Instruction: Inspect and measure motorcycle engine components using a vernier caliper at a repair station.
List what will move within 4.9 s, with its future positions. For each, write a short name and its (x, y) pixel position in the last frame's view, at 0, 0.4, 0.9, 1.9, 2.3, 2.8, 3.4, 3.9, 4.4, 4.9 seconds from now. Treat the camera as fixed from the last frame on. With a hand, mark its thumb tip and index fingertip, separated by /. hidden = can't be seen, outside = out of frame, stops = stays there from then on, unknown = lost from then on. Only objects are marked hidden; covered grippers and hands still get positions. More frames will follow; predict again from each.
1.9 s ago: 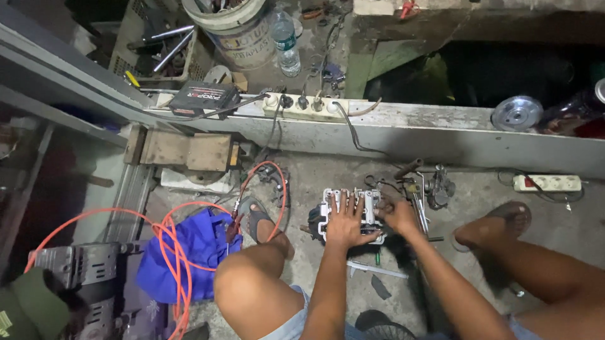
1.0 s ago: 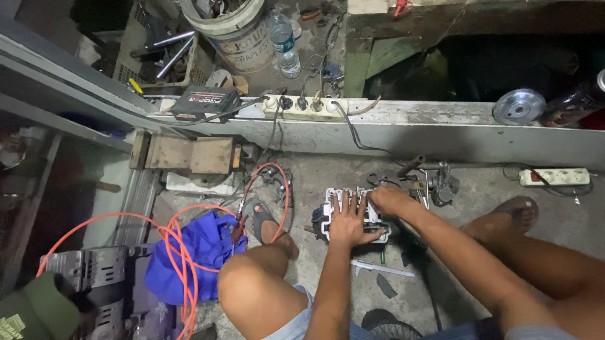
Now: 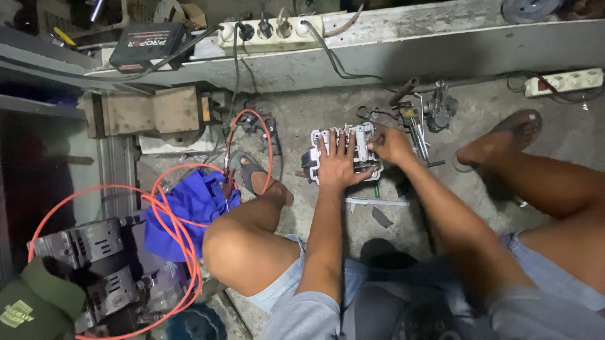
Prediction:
small silver wrench: (387, 148) (382, 139) (382, 163) (378, 167) (382, 160) (385, 133) (378, 161) (379, 164) (380, 167) (379, 136)

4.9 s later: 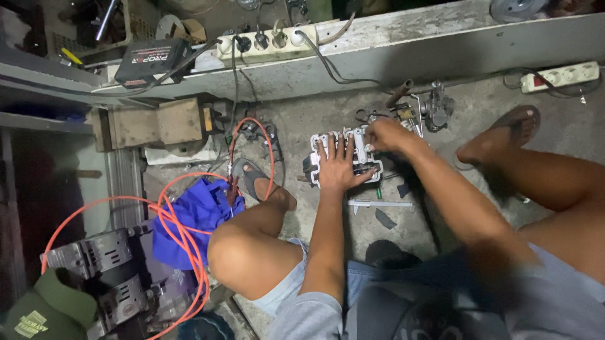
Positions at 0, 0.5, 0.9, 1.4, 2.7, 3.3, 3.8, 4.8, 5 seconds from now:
small silver wrench: (380, 138) (386, 166) (387, 144) (391, 160) (381, 163) (382, 163) (383, 165) (387, 168) (382, 146)
right hand: (369, 149)/(369, 143) (368, 153)/(371, 145) (370, 150)/(372, 144) (372, 151)/(373, 141) (370, 149)/(370, 143) (370, 149)/(371, 143) (367, 148)/(376, 135) (371, 159)/(375, 155) (370, 153)/(366, 152)

